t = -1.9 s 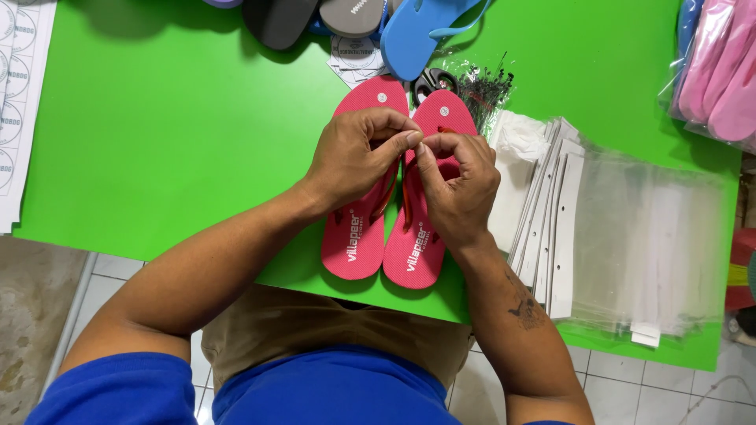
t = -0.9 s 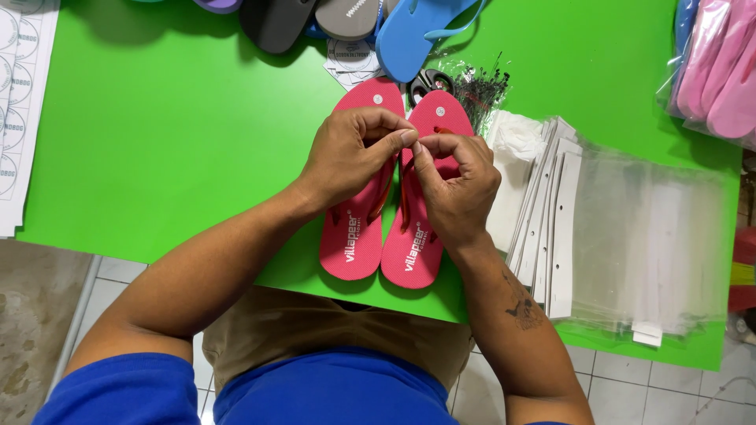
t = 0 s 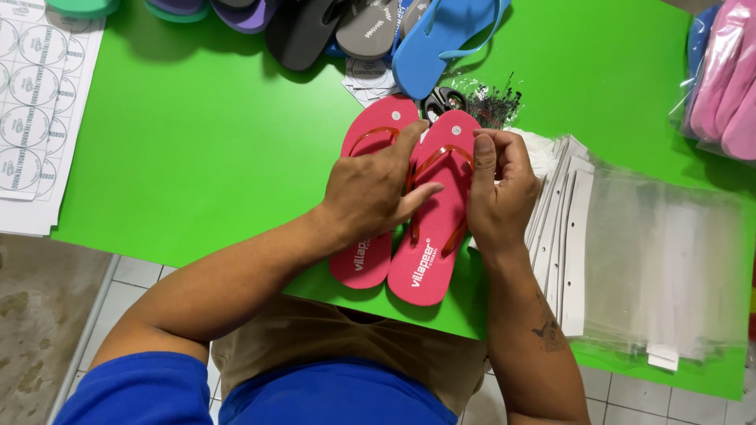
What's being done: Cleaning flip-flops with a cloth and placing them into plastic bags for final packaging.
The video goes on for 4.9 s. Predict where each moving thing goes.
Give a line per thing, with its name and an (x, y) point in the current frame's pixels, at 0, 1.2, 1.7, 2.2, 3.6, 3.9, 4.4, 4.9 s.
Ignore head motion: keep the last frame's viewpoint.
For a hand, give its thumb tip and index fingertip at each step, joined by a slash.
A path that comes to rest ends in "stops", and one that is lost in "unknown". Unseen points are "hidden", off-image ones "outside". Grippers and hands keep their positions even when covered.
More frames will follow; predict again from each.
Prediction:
pair of red flip-flops: (408, 201) hidden (377, 41) stops
clear plastic bag with white header: hidden hidden hidden (664, 283) (659, 269) (641, 263) (632, 172) (677, 131)
right hand: (486, 136)/(475, 133) (511, 156)/(493, 140) (508, 160)/(485, 146) (650, 174)/(628, 173) (608, 180)/(628, 156) (518, 207)/(553, 171) (702, 261)/(672, 263) (740, 332)/(723, 347)

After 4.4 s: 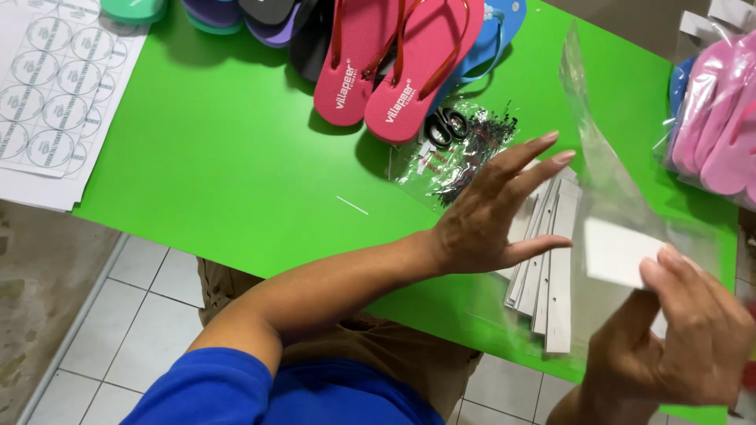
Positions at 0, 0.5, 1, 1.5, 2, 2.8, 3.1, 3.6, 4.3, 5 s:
pair of red flip-flops: (396, 50) (396, 50) (396, 50) (396, 50) (396, 50) (396, 50) (396, 50) (395, 65) (457, 71) (467, 72)
clear plastic bag with white header: (614, 183) (653, 152) (409, 219) (326, 214) (331, 209) stops
left hand: (571, 246)/(557, 158) (550, 99)/(551, 87) (278, 96)/(268, 103) (243, 115)/(194, 71) (391, 241)/(409, 210) (262, 148)/(239, 100) (307, 72)/(263, 31) (354, 87)/(316, 80) (420, 133)/(411, 122) (433, 153)/(419, 137)
right hand: (675, 264)/(649, 265) (717, 345)/(703, 360) (566, 220)/(603, 207) (439, 209)/(495, 172) (381, 254)/(401, 221) (384, 257)/(402, 219) (383, 256)/(401, 219) (422, 143)/(437, 131) (447, 165)/(456, 159) (459, 166)/(469, 160)

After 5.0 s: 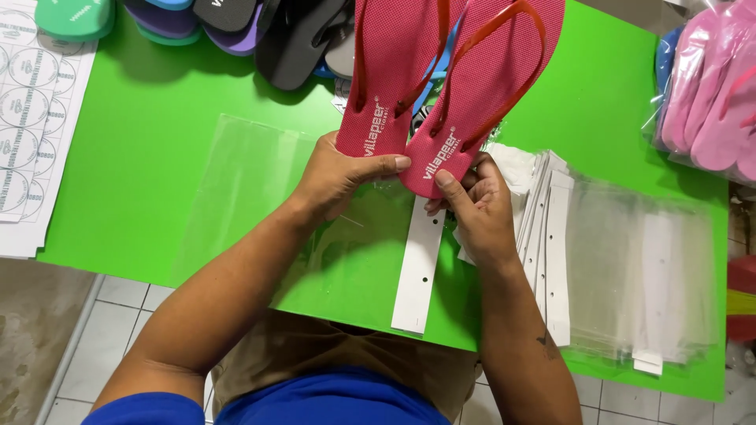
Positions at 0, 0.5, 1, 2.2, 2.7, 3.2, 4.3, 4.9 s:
pair of red flip-flops: (439, 77) (443, 76) (443, 75) (483, 155) (480, 169) (473, 181) (455, 154) (459, 154)
left hand: (412, 163)/(396, 145) (411, 166)/(397, 146) (411, 166)/(397, 146) (388, 220)/(392, 191) (384, 231)/(386, 203) (389, 217)/(393, 186) (390, 112)/(385, 126) (389, 113)/(384, 124)
right hand: (441, 173)/(451, 165) (442, 172)/(453, 166) (441, 172)/(451, 166) (581, 186)/(592, 154) (560, 153)/(562, 153) (570, 152)/(561, 160) (537, 148)/(526, 154) (561, 149)/(545, 147)

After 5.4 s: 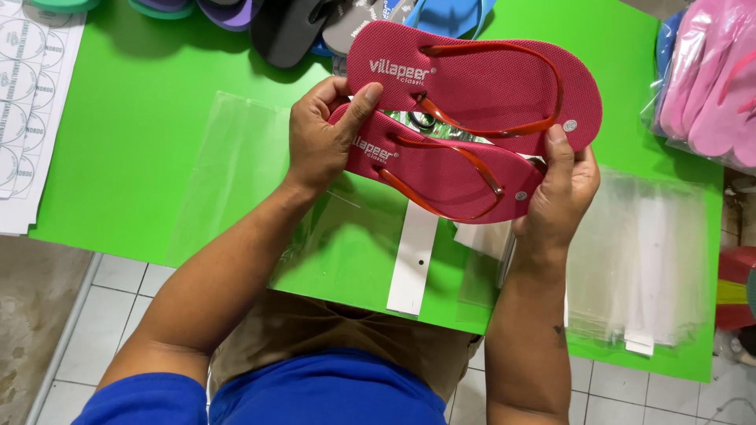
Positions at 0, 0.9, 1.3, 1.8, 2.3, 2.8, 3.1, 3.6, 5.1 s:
pair of red flip-flops: (458, 128) (517, 186) (540, 231) (601, 248) (573, 262) (512, 247) (514, 246) (533, 243) (525, 252)
clear plastic bag with white header: (310, 203) (310, 203) (310, 203) (304, 204) (302, 204) (301, 197) (302, 188) (291, 183) (250, 162)
left hand: (374, 90)/(374, 95) (441, 152)/(436, 150) (480, 205)/(467, 206) (451, 253)/(432, 184) (409, 231)/(410, 180) (402, 226)/(408, 186) (392, 232)/(408, 185) (371, 219)/(386, 168) (355, 205)/(368, 160)
right hand: (557, 127)/(555, 120) (607, 199)/(600, 196) (625, 243)/(623, 226) (685, 278)/(692, 282) (649, 253)/(641, 254) (580, 224)/(579, 212) (594, 223)/(601, 211) (630, 231)/(646, 222) (626, 284)/(672, 299)

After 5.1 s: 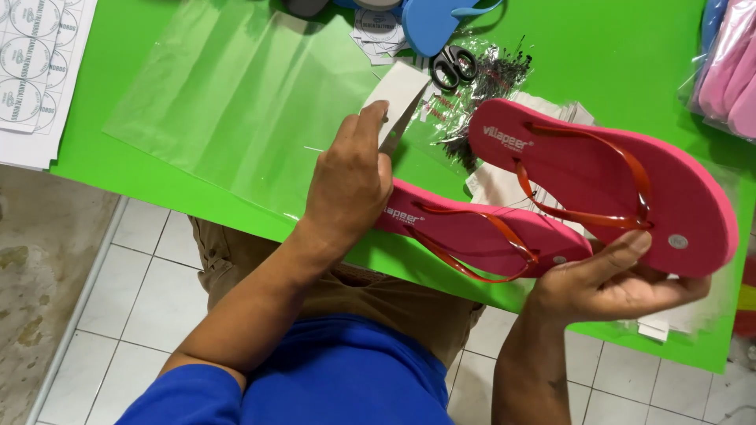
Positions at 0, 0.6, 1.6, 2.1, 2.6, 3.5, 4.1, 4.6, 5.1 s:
pair of red flip-flops: (543, 210) (498, 204) (481, 189) (411, 164) (417, 156) (390, 146) (368, 135) (360, 128) (357, 126)
clear plastic bag with white header: (266, 112) (267, 109) (295, 116) (312, 122) (312, 120) (323, 122) (362, 134) (363, 137) (368, 137)
left hand: (370, 156)/(386, 108) (373, 144)/(379, 97) (399, 169)/(416, 113) (430, 178)/(453, 115) (400, 199)/(427, 140) (413, 210)/(444, 163) (453, 254)/(478, 221) (478, 265)/(476, 210) (309, 111)/(313, 72)
right hand: (651, 243)/(700, 258) (582, 214)/(617, 192) (567, 192)/(567, 179) (468, 201)/(482, 174) (482, 197)/(487, 178) (467, 187)/(459, 173) (441, 204)/(443, 188) (409, 167)/(412, 134) (402, 189)/(408, 175)

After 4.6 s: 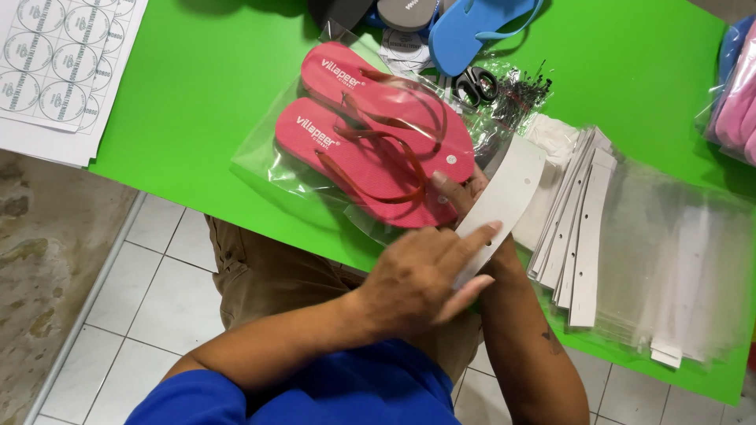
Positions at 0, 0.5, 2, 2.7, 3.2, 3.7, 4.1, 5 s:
pair of red flip-flops: (378, 138) (376, 136) (373, 138) (372, 135) (373, 137) (372, 144) (371, 155) (371, 155)
left hand: (493, 277)/(494, 223) (332, 121)/(337, 83) (262, 103)/(280, 77) (343, 130)/(328, 84) (355, 138)/(339, 91) (356, 136)/(338, 100) (374, 60)/(364, 69) (374, 43)/(367, 66)
right hand: (426, 178)/(431, 146) (418, 200)/(425, 186) (450, 210)/(450, 181) (442, 198)/(451, 198) (427, 197)/(442, 151) (491, 177)/(503, 218) (527, 153)/(522, 185) (534, 155)/(531, 194)

